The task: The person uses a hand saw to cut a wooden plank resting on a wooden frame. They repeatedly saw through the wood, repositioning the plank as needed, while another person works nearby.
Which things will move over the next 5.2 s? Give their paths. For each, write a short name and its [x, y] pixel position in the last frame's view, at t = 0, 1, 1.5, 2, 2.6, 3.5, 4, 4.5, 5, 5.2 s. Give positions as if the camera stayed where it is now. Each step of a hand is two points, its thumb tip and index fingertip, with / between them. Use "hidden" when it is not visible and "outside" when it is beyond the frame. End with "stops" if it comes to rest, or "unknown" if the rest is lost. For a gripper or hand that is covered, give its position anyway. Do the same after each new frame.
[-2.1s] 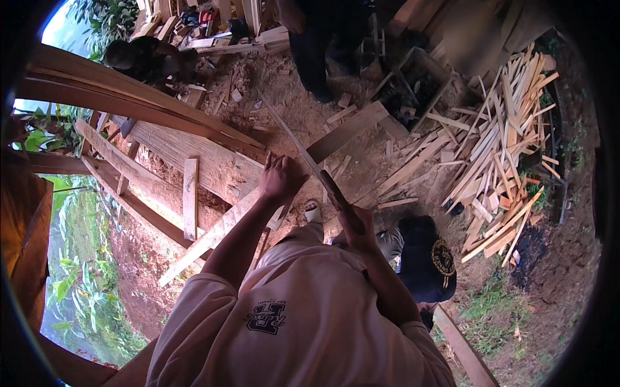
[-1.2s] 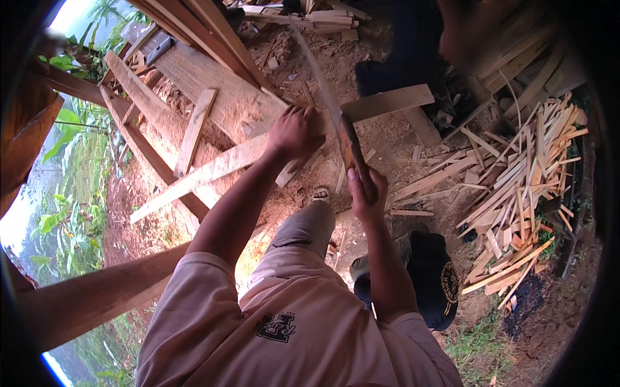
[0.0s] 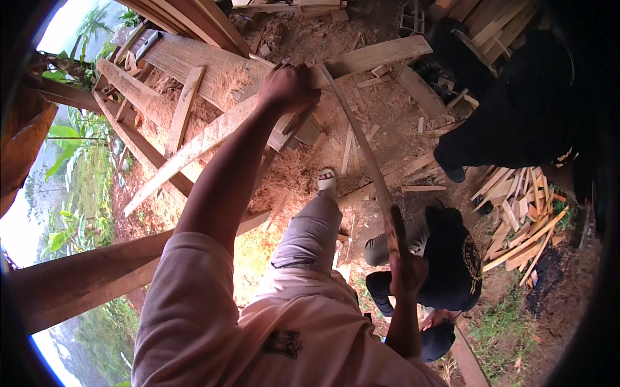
hand saw with wooden handle: [376, 174] [333, 61] [335, 72] [361, 159] [390, 188] [378, 100] [330, 48] [333, 70] [376, 175] [385, 194]
right hand: [389, 253]/[393, 260] [349, 111]/[350, 116] [349, 128]/[352, 135] [372, 224]/[377, 234] [395, 279]/[402, 289] [389, 180]/[393, 178] [349, 94]/[351, 105] [352, 128]/[357, 138] [384, 250]/[388, 257] [401, 281]/[403, 284]

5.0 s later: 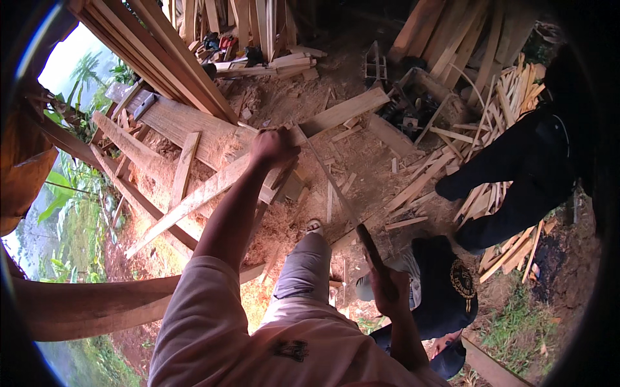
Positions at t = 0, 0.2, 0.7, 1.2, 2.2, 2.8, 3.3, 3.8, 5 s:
hand saw with wooden handle: [351, 213] [361, 226] [337, 169] [286, 113] [326, 170] [322, 168] [312, 132] [293, 100] [321, 88]
long pale wooden plank: [237, 169] [236, 171] [237, 170] [235, 175] [234, 166] [237, 167] [241, 179] [233, 187] [235, 183]
left hand: [296, 149]/[284, 139] [298, 149]/[285, 139] [300, 149]/[287, 139] [300, 149]/[287, 141] [302, 152]/[287, 143] [306, 155]/[288, 142] [312, 170]/[297, 151] [309, 172]/[293, 155] [304, 171]/[290, 154]
right hand: [369, 274]/[374, 280] [389, 297]/[392, 300] [362, 223]/[367, 219] [312, 140]/[317, 150] [347, 230]/[351, 236] [341, 223]/[344, 219] [339, 183]/[342, 187] [296, 126]/[311, 134] [335, 121]/[339, 121]

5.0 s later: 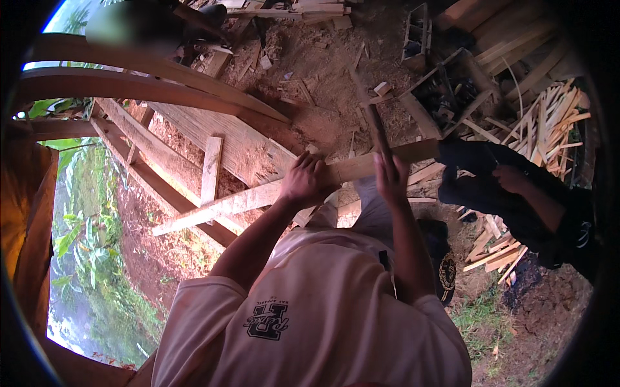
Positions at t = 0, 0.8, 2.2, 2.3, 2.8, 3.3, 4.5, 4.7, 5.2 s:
hand saw with wooden handle: [371, 114] [389, 186] [235, 136] stops
long pale wooden plank: [266, 193] [248, 197] [265, 196] [258, 199] [233, 229] [235, 235] [216, 252] [213, 245] [243, 223]
left hand: [336, 186]/[322, 161] [343, 185]/[329, 161] [336, 198]/[326, 170] [337, 205]/[323, 175] [337, 229]/[318, 185] [328, 200]/[321, 174] [372, 224]/[374, 211] [362, 221]/[365, 209] [334, 192]/[334, 181]
right hand: [379, 159]/[382, 157] [460, 226]/[466, 226] [365, 183]/[360, 163] [365, 187]/[362, 168] [343, 213]/[346, 183] [390, 186]/[387, 166] [426, 213]/[424, 203] [421, 214]/[415, 204] [381, 183]/[376, 171]

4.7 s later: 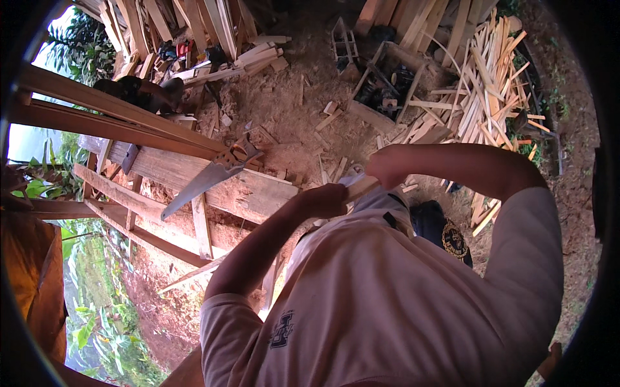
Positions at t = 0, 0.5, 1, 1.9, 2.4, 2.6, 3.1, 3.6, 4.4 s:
long pale wooden plank: [213, 269] [236, 244] [243, 238] [238, 234] [229, 238] [229, 237] [237, 232] [236, 229] hidden
left hand: [340, 210]/[340, 201] [307, 197]/[304, 188] [283, 196]/[262, 178] [286, 197]/[262, 173] [288, 199]/[266, 175] [287, 199]/[265, 176] [282, 199]/[259, 178] [275, 216]/[259, 191] [270, 216]/[246, 195]
right hand: [387, 182]/[381, 178] [345, 173]/[336, 165] [309, 175]/[308, 167] [307, 159]/[320, 158] [318, 175]/[326, 176] [327, 186]/[329, 197] [350, 154]/[348, 162] [332, 211]/[335, 215] [318, 205]/[325, 205]

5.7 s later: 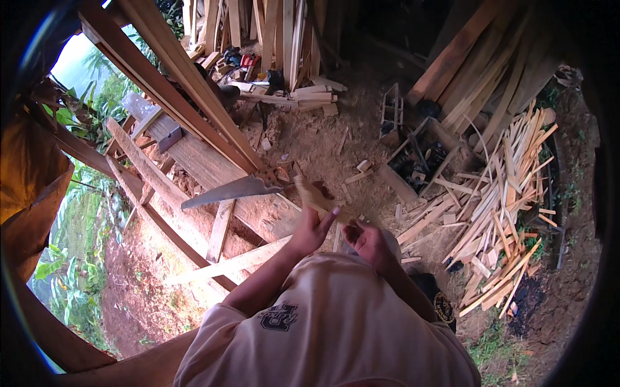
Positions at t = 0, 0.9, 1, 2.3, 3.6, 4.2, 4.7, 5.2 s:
hand saw with wooden handle: [240, 188] [240, 188] [240, 188] [240, 188] [256, 186] [339, 195] [355, 203] [312, 189]
long pale wooden plank: [237, 262] [229, 264] [227, 265] [237, 247] [215, 265] [226, 251] stops
wooden plank offcut: [322, 201] [273, 260] [272, 261] [216, 269] [241, 237] [271, 260] [268, 252] [268, 253]
left hand: [338, 211]/[326, 193] [296, 254]/[278, 241] [295, 256]/[277, 244] [229, 236]/[217, 229] [256, 233]/[241, 225] [307, 238]/[293, 222] [306, 219]/[292, 204] [308, 215]/[300, 207]
right hand: [362, 222]/[353, 221] [316, 230]/[305, 215] [313, 230]/[302, 214] [290, 207]/[274, 197] [314, 177]/[313, 178] [399, 204]/[400, 215] [369, 240]/[372, 233] [328, 222]/[333, 227]

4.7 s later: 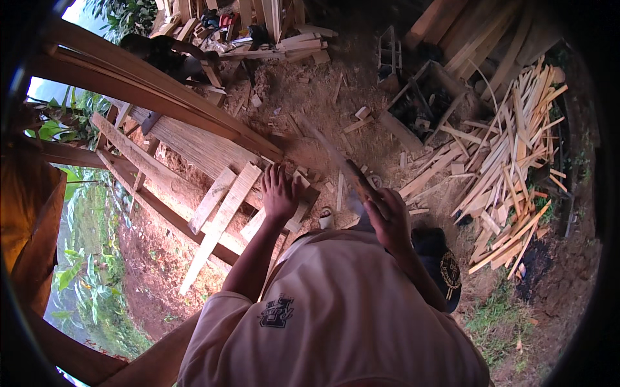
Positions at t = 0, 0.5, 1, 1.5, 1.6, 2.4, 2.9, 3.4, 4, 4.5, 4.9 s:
hand saw with wooden handle: [344, 166] [298, 153] [297, 163] [342, 212] [349, 220] [304, 168] [305, 170] [331, 192] [297, 163] stops
left hand: [299, 180]/[282, 166] [300, 176]/[291, 167] [301, 183]/[287, 175] [296, 188]/[288, 179] [298, 188]/[290, 180] [302, 188]/[293, 179] [304, 190]/[294, 178] [310, 195]/[299, 180] [306, 194]/[287, 176] [313, 190]/[292, 175] [311, 189]/[293, 174]
right hand: [366, 204]/[369, 195] [320, 184]/[327, 189] [327, 197]/[330, 198] [369, 256]/[375, 250] [354, 240]/[359, 236] [329, 208]/[331, 205] [332, 209]/[335, 206] [365, 243]/[363, 233] [329, 210]/[330, 208] [325, 203]/[325, 202] [326, 196]/[328, 199]

